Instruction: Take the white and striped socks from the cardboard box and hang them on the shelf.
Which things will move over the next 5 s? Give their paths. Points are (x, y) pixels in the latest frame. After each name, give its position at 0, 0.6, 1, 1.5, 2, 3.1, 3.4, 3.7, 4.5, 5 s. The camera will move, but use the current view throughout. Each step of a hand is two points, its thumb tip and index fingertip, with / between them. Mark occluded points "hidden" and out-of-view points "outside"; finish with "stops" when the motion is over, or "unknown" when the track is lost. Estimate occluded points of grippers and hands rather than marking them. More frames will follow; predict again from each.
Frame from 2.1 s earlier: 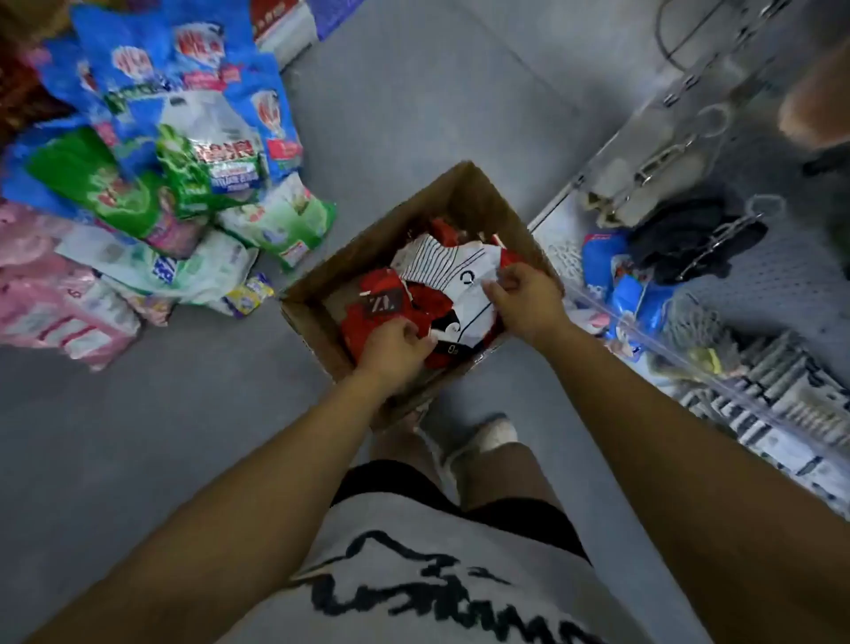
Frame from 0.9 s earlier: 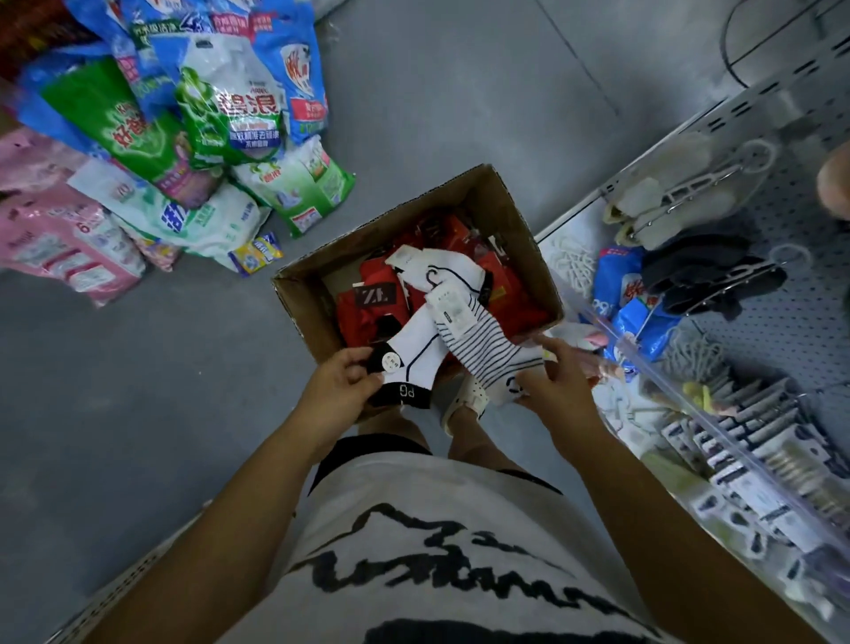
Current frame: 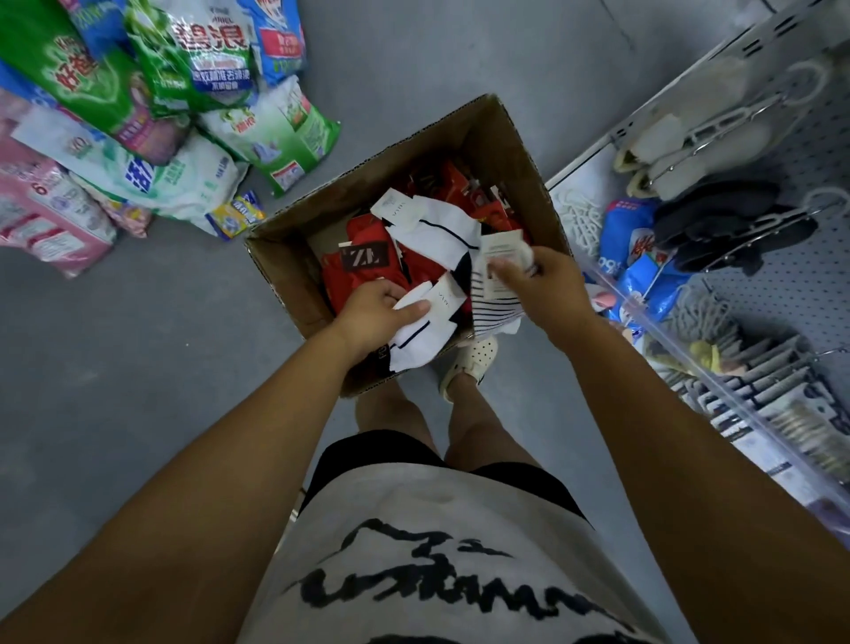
black-and-white striped socks: (497, 289) (581, 351) (820, 501) outside hidden hidden hidden hidden hidden hidden
white socks with black line: (425, 325) (479, 296) (683, 350) outside hidden hidden hidden hidden hidden hidden
left hand: (426, 303)/(412, 306) (505, 307)/(494, 271) (823, 424)/(845, 390) unknown
right hand: (497, 259)/(501, 258) (619, 334)/(610, 320) outside unknown

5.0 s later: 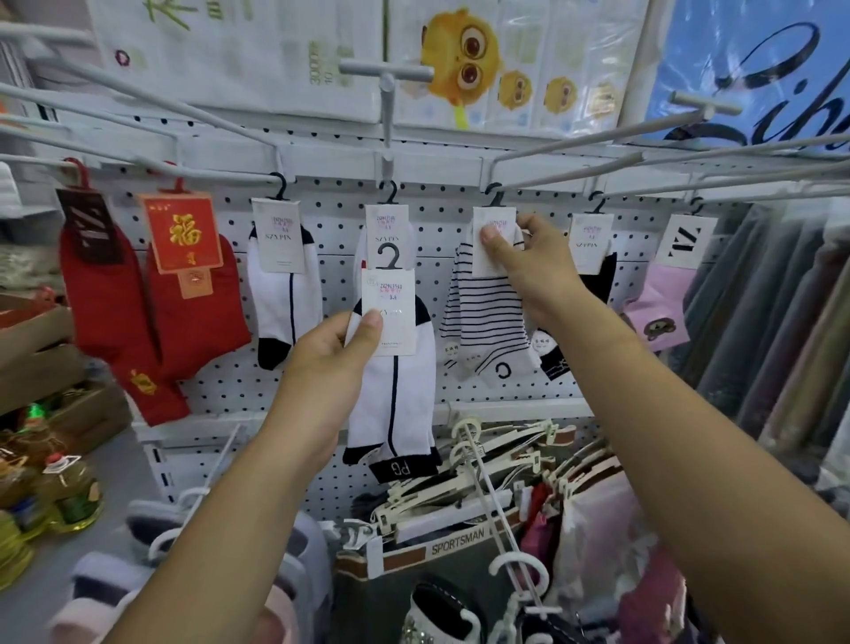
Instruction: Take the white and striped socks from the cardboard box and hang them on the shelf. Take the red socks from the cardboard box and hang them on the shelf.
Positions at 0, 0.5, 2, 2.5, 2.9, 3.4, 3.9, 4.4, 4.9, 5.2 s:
white socks with black line: (393, 378) (403, 446) (305, 306) (290, 314) (290, 314) hidden hidden hidden hidden hidden
left hand: (374, 309)/(394, 328) (390, 371)/(401, 364) (168, 154)/(181, 141) (107, 544)/(77, 456) unknown
right hand: (485, 229)/(496, 226) (420, 364)/(408, 370) (286, 233)/(302, 239) (286, 440)/(288, 377) outside unknown

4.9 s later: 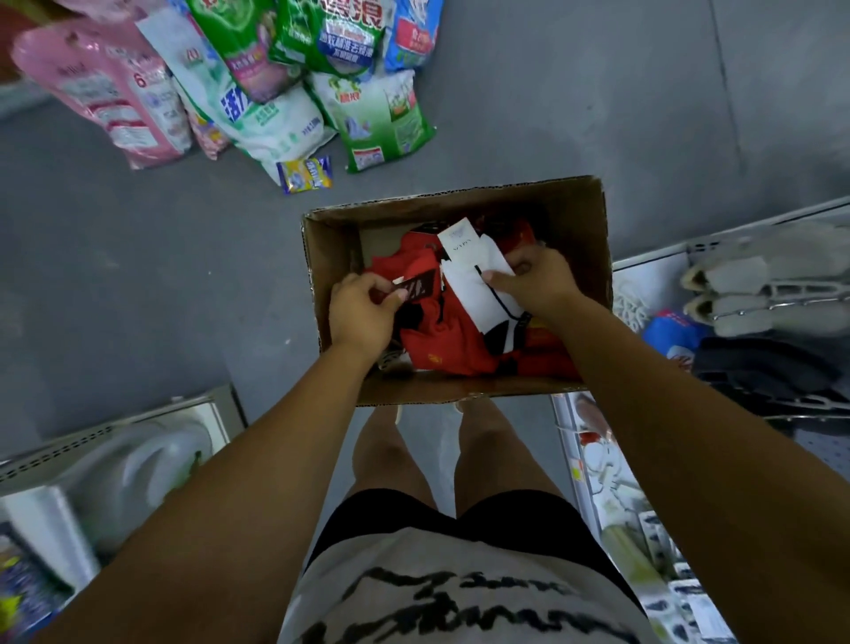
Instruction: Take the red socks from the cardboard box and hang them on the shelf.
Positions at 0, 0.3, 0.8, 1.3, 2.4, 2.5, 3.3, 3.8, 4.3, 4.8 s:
white socks with black line: (481, 281) (514, 283) (555, 312) (496, 338) (483, 287) stops
red socks with dark tag: (414, 285) (407, 293) (339, 332) (274, 302) (283, 286) (271, 287) (259, 319) (255, 302) (225, 283) (251, 322)
white socks with black line: hidden hidden hidden hidden hidden hidden hidden (407, 311) (414, 305) (460, 342)
left hand: (402, 292)/(394, 292) (390, 290)/(379, 301) (295, 285)/(289, 302) (198, 249)/(202, 265) (265, 279)/(258, 271) (248, 277)/(239, 267) (212, 311)/(200, 297) (212, 288)/(201, 274) (220, 290)/(203, 263) (232, 315)/(202, 259)
right hand: (483, 271)/(498, 271) (529, 273)/(542, 267) (613, 322)/(617, 326) (484, 366)/(540, 327) (410, 293)/(413, 276) (425, 282)/(431, 265) (374, 313)/(377, 302) (437, 304)/(434, 298) (440, 285)/(437, 293) (563, 298)/(554, 297)

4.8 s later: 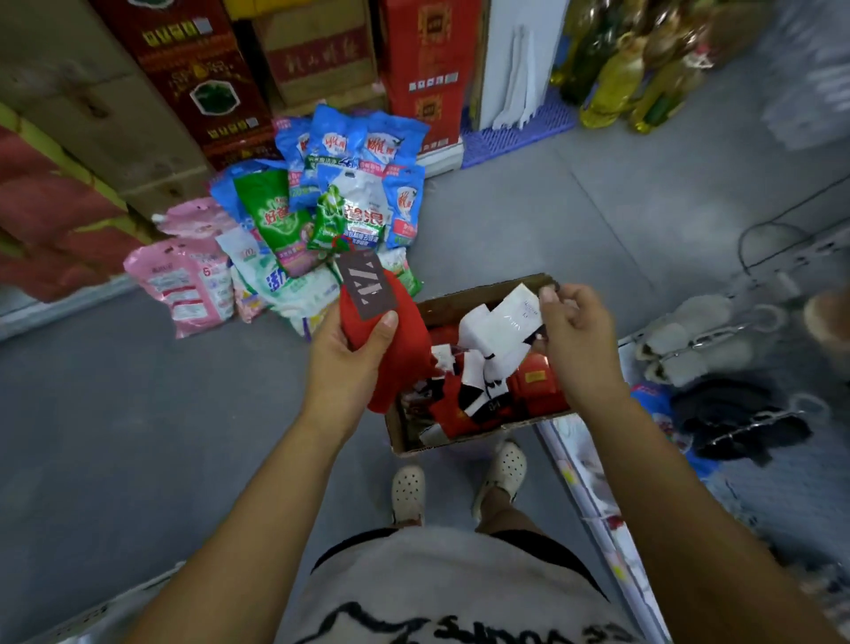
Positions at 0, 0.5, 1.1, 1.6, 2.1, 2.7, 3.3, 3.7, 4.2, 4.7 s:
red socks with dark tag: (388, 332) (696, 469) hidden hidden hidden hidden hidden hidden hidden hidden
white socks with black line: (502, 329) (609, 410) outside outside outside outside outside outside outside outside
left hand: (393, 314)/(379, 289) (654, 389)/(686, 357) outside unknown
right hand: (548, 289)/(544, 294) (838, 407)/(815, 411) unknown

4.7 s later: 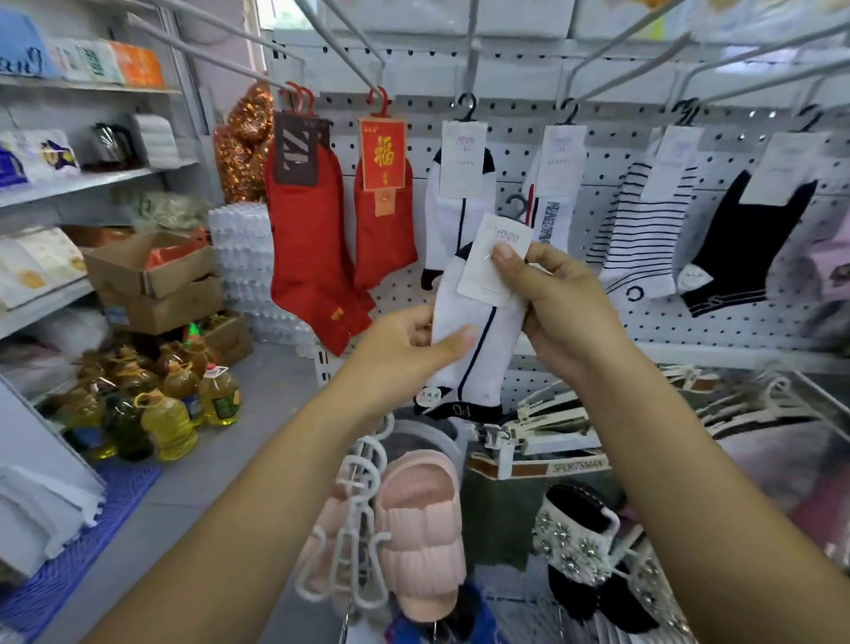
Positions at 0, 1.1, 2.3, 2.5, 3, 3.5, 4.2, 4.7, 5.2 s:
white socks with black line: (475, 325) (486, 256) (437, 240) stops
left hand: (476, 323)/(472, 320) (488, 83)/(472, 62) (473, 157)/(456, 103) (433, 333)/(418, 285) outside outside outside outside outside
right hand: (497, 251)/(495, 262) (505, 151)/(500, 153) (497, 202)/(503, 196) (511, 328)/(498, 292) outside outside outside outside outside

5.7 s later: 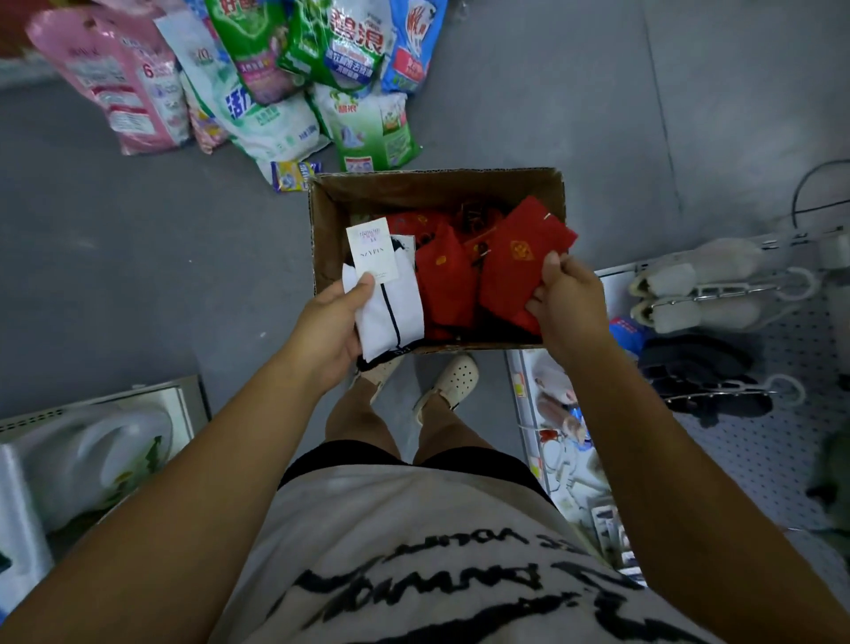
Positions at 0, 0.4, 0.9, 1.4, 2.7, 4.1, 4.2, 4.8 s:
white socks with black line: (385, 299) (388, 283) (376, 293) (383, 297) outside hidden hidden hidden
red socks with gold emblem: (522, 266) (537, 288) (493, 311) (504, 302) outside hidden hidden hidden
left hand: (372, 281)/(380, 272) (373, 262)/(385, 258) (363, 269)/(375, 265) (367, 279)/(377, 273) outside unknown
right hand: (547, 256)/(534, 275) (595, 281)/(574, 280) (482, 262)/(497, 255) (488, 304)/(498, 303) outside unknown

